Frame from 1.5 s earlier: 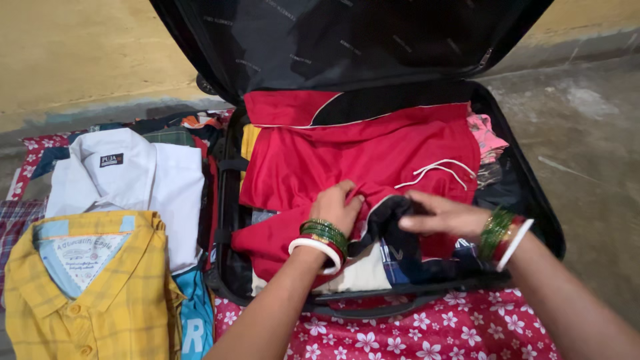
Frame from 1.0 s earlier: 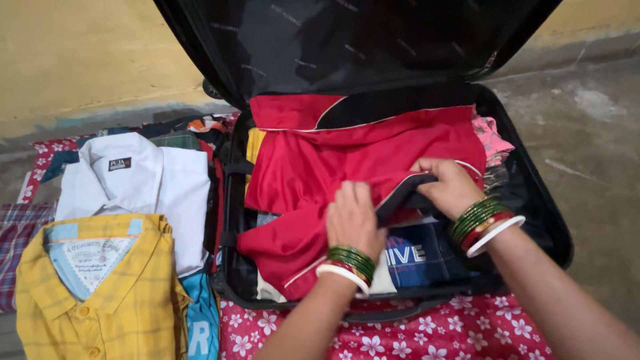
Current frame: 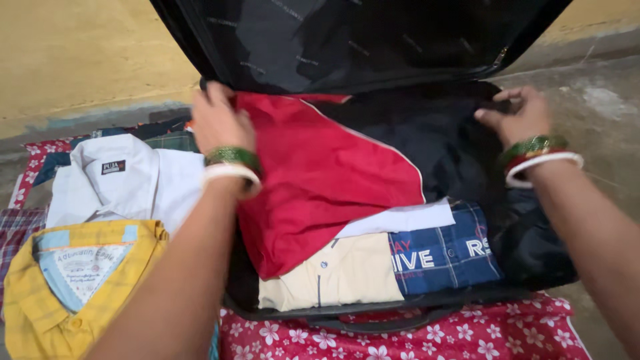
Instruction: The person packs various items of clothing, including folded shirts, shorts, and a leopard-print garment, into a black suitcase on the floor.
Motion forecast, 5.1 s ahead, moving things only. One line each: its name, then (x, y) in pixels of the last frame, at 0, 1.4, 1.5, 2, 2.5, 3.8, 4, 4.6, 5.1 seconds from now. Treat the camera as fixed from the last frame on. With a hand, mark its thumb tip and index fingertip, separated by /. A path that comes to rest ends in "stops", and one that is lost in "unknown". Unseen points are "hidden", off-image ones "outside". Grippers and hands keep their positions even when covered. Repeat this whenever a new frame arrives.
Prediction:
red and black shorts: (370, 162) (376, 166) (377, 166) (388, 171) (389, 176) (333, 181) (335, 181) (352, 185) (311, 186)
left hand: (238, 111)/(227, 95) (330, 240)/(310, 203) (331, 241)/(308, 199) (318, 256)/(291, 201) (289, 250)/(271, 222) (347, 186)/(343, 197) (351, 184)/(350, 189) (328, 180)/(331, 179) (337, 151)/(354, 154)
right hand: (478, 114)/(501, 97) (482, 207)/(486, 151) (482, 195)/(483, 149) (514, 171)/(510, 148) (507, 184)/(538, 161) (367, 228)/(357, 216) (367, 190)/(389, 175) (438, 186)/(453, 136) (359, 219)/(353, 138)

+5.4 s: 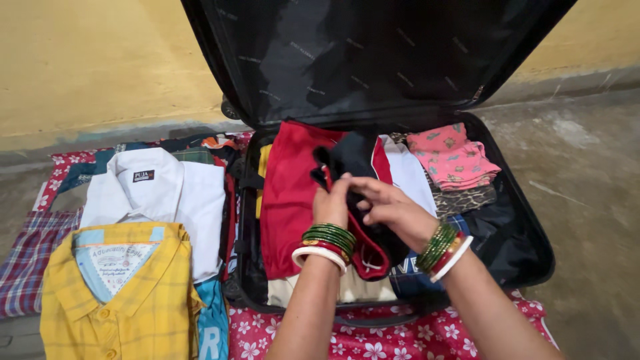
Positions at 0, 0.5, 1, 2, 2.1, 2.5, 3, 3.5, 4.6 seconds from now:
red and black shorts: (322, 188) (338, 189) (403, 144) (424, 191) (424, 196) (406, 201) (394, 203) stops
left hand: (344, 175)/(343, 174) (303, 140)/(329, 137) (291, 118)/(323, 109) (313, 195)/(308, 176) (309, 214)/(304, 194) (290, 214)/(284, 197) (284, 207)/(268, 186) (291, 209)/(267, 198) (347, 202)/(328, 174)
right hand: (367, 218)/(349, 179) (377, 278)/(358, 279) (404, 166)/(380, 156) (530, 143)/(475, 126) (522, 154)/(467, 139) (544, 164)/(514, 173) (505, 200)/(507, 164) (469, 222)/(475, 215) (384, 202)/(391, 171)

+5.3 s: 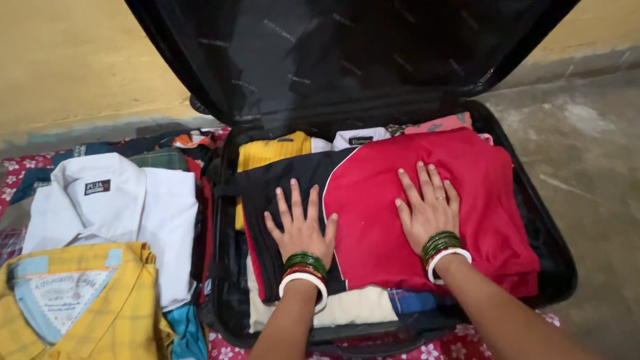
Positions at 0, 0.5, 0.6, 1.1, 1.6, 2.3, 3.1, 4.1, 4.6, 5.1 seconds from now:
red and black shorts: (385, 212) (386, 218) (386, 219) (388, 221) (387, 219) (387, 221) (383, 221) (384, 233) (390, 250) (388, 193)
left hand: (333, 213)/(315, 184) (317, 180)/(299, 170) (317, 185)/(297, 174) (298, 192)/(274, 172) (282, 202)/(285, 179) (278, 192)/(283, 179) (312, 190)/(297, 174) (289, 193)/(289, 177) (276, 230)/(282, 214) (206, 165)/(201, 138)
right hand: (399, 201)/(403, 170) (400, 202)/(405, 172) (401, 202)/(405, 172) (402, 202)/(407, 172) (401, 202)/(406, 173) (394, 187)/(394, 158) (319, 163)/(324, 151) (358, 184)/(392, 181) (443, 198)/(466, 184) (508, 132)/(501, 116)

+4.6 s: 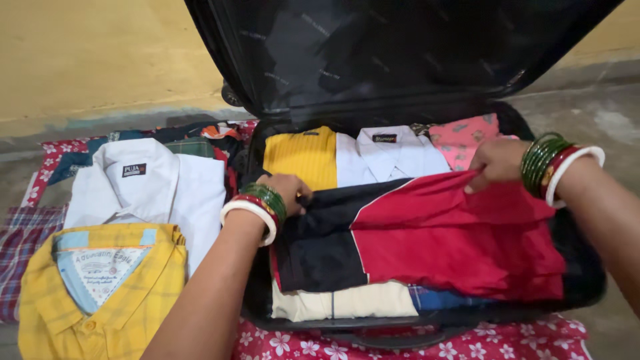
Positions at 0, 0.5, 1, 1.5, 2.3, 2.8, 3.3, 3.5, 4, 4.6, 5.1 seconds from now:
red and black shorts: (412, 238) (419, 179) (414, 106) (403, 202) (409, 211) (408, 210) (410, 212) (412, 214) (416, 213) (427, 217) (490, 216)
left hand: (302, 213)/(308, 198) (252, 143)/(246, 119) (248, 139)/(268, 125) (303, 271)/(315, 261) (344, 215)/(322, 181) (312, 201)/(277, 178) (299, 206)/(267, 189) (296, 208)/(271, 193) (305, 220)/(288, 215) (335, 202)/(311, 178) (461, 170)/(430, 148)
right hand: (467, 191)/(492, 179) (542, 126)/(535, 110) (568, 130)/(552, 111) (504, 252)/(491, 250) (381, 214)/(394, 181) (381, 215)/(392, 181) (382, 217)/(390, 185) (382, 218)/(389, 185) (383, 217)/(390, 184) (385, 221)/(390, 187) (423, 141)/(427, 148)

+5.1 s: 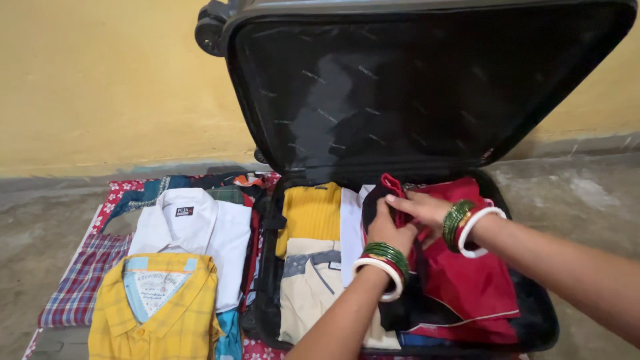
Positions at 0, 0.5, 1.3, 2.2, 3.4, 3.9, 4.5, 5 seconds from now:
red and black shorts: (442, 260) (444, 267) (438, 258) (447, 259) (416, 208) (360, 170) (357, 266) (359, 266)
left hand: (415, 222)/(394, 203) (428, 245)/(418, 222) (385, 230)/(369, 211) (400, 239)/(375, 234) (346, 220)/(356, 204) (303, 191)/(318, 177) (327, 309)/(329, 282) (338, 273)/(335, 234)
right hand: (389, 197)/(399, 201) (426, 227)/(422, 216) (459, 227)/(464, 205) (479, 230)/(495, 206) (437, 186)/(428, 168) (410, 191)/(375, 179) (369, 307)/(363, 291) (361, 256)/(353, 221)

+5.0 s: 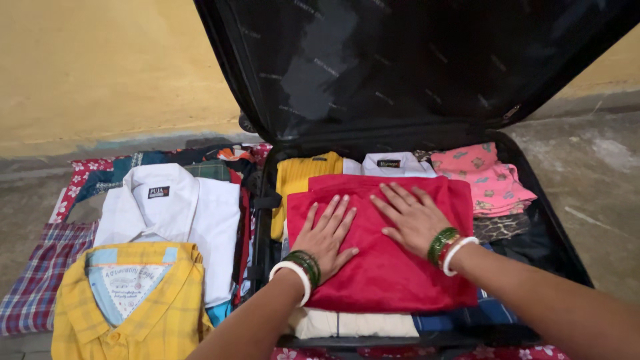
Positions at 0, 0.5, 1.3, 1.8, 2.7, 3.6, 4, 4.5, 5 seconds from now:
red and black shorts: (380, 242) (385, 240) (381, 243) (384, 245) (387, 250) (387, 247) (387, 241) (388, 245) (383, 225)
left hand: (357, 251)/(352, 208) (336, 209)/(316, 176) (326, 205)/(313, 177) (316, 210)/(305, 180) (312, 247)/(292, 225) (324, 206)/(312, 209) (325, 197)/(314, 195) (342, 200)/(323, 185) (316, 185)/(329, 182)
right hand: (382, 231)/(371, 193) (412, 204)/(416, 177) (404, 199)/(410, 189) (365, 214)/(345, 174) (373, 222)/(363, 221) (396, 205)/(394, 185) (412, 199)/(419, 175) (415, 214)/(413, 187) (428, 198)/(424, 182)

